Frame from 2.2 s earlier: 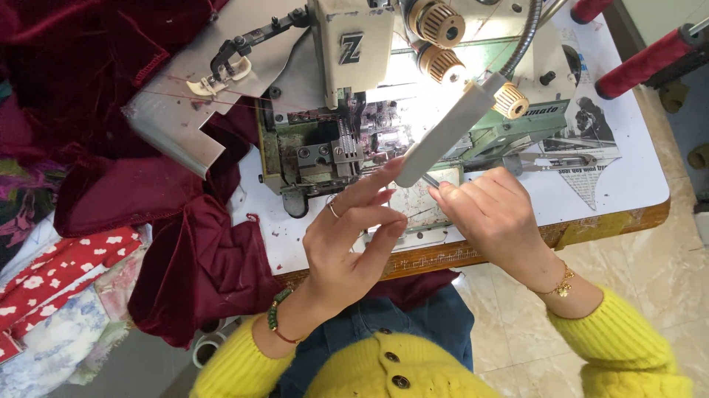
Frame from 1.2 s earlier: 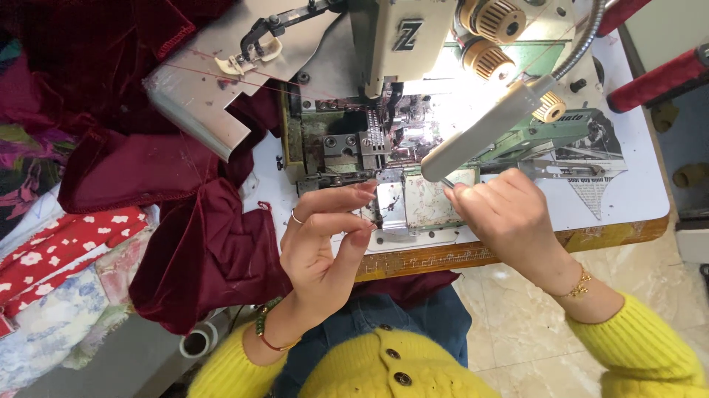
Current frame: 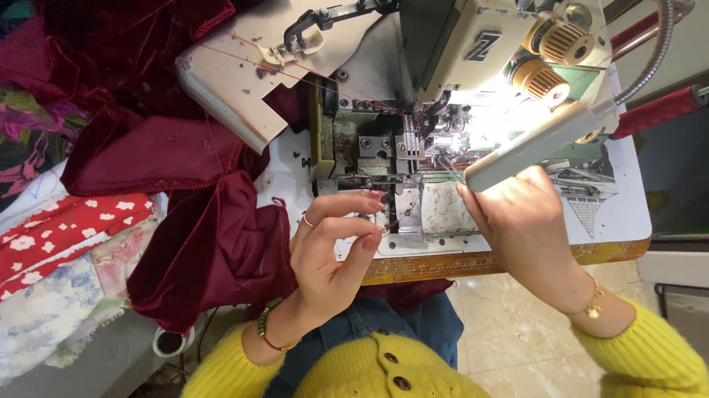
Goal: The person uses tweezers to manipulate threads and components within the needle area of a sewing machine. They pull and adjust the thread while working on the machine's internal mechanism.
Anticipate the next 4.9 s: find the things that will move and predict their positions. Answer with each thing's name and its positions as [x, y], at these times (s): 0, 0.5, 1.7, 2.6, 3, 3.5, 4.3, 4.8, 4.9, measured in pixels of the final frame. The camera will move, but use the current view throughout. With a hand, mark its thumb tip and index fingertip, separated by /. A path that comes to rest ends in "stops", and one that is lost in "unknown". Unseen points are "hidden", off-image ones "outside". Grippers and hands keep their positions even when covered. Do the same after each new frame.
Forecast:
metal tweezers: [458, 178] [448, 196] [459, 189] [470, 196] [445, 235] [478, 195] [457, 194] [446, 194] [443, 190]
dark red thread: hidden hidden hidden hidden [369, 227] [393, 221] [406, 212] stops
left hand: [374, 231]/[374, 233] [372, 230]/[375, 232] [352, 216]/[356, 219] [345, 217]/[349, 220] [355, 219]/[358, 222] [381, 221]/[380, 223] [400, 227]/[399, 220] stops
right hand: [469, 184]/[482, 205] [464, 207]/[470, 227] [472, 201]/[476, 208] [474, 213]/[496, 232] [455, 241]/[461, 238] [482, 198]/[487, 203] [483, 206]/[494, 224] [477, 217]/[497, 238] [473, 213]/[500, 234]

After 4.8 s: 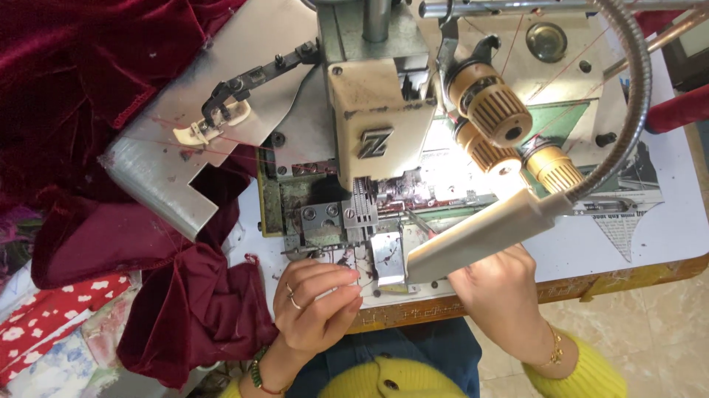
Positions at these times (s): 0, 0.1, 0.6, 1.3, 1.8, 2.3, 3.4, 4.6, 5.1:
metal tweezers: [430, 232] [425, 229] [441, 285] [420, 241] [415, 235] [424, 235] [427, 231] [517, 259] [419, 241]
dark red thread: [364, 283] [362, 287] [363, 293] [384, 271] [377, 264] [369, 264] [370, 270] [398, 279] [399, 289]
left hand: [356, 300]/[357, 287] [355, 300]/[356, 286] [358, 300]/[355, 292] [375, 271]/[371, 270] [374, 273]/[369, 268] [365, 272]/[361, 269] [364, 273]/[359, 272] [393, 286]/[391, 283] [398, 293]/[395, 292]
right hand: [467, 257]/[488, 285] [462, 253]/[490, 282] [450, 298]/[460, 296] [434, 250]/[428, 252] [431, 246]/[428, 248] [444, 248]/[437, 247] [446, 243]/[439, 242] [523, 269]/[521, 262] [434, 250]/[429, 251]

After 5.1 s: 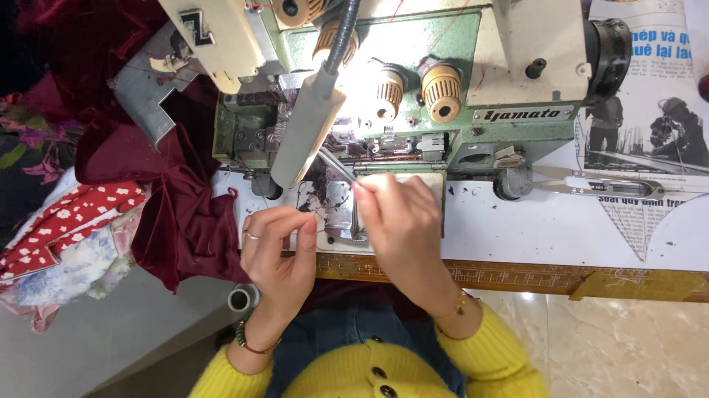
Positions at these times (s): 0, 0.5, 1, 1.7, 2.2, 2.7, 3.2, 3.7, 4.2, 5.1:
metal tweezers: [347, 176] [518, 214] [533, 225] stops
dark red thread: [316, 216] [340, 222] [339, 239] [302, 201] [248, 140] [241, 197] [267, 197] [281, 201] [277, 214] [288, 214]
left hand: [313, 218]/[313, 218] [337, 232]/[337, 226] [341, 253]/[341, 252] [284, 202]/[283, 200] [202, 147]/[203, 149] [234, 180]/[223, 185] [262, 179]/[244, 179] [293, 177]/[251, 167] [285, 178]/[250, 165] [275, 185]/[253, 194]
right hand: [359, 185]/[359, 189] [528, 226]/[535, 222] [356, 242]/[347, 239] [367, 183]/[369, 186] [329, 228]/[317, 222] [352, 159]/[354, 141] [347, 158]/[326, 147] [338, 149]/[326, 136] [350, 165]/[333, 150] [329, 171]/[334, 160]

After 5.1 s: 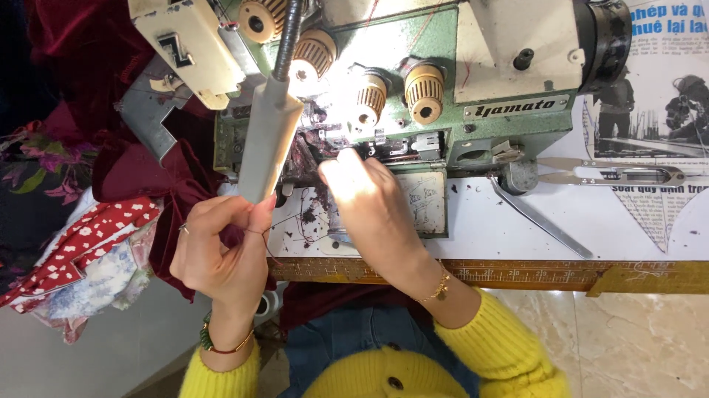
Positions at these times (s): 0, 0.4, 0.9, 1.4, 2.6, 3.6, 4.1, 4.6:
right hand: [322, 175]/[327, 164] [325, 182]/[329, 171] [324, 174]/[329, 165] [315, 180]/[315, 170] [311, 154]/[317, 141] [312, 160]/[321, 150] [324, 168]/[323, 156] [335, 174]/[341, 169]

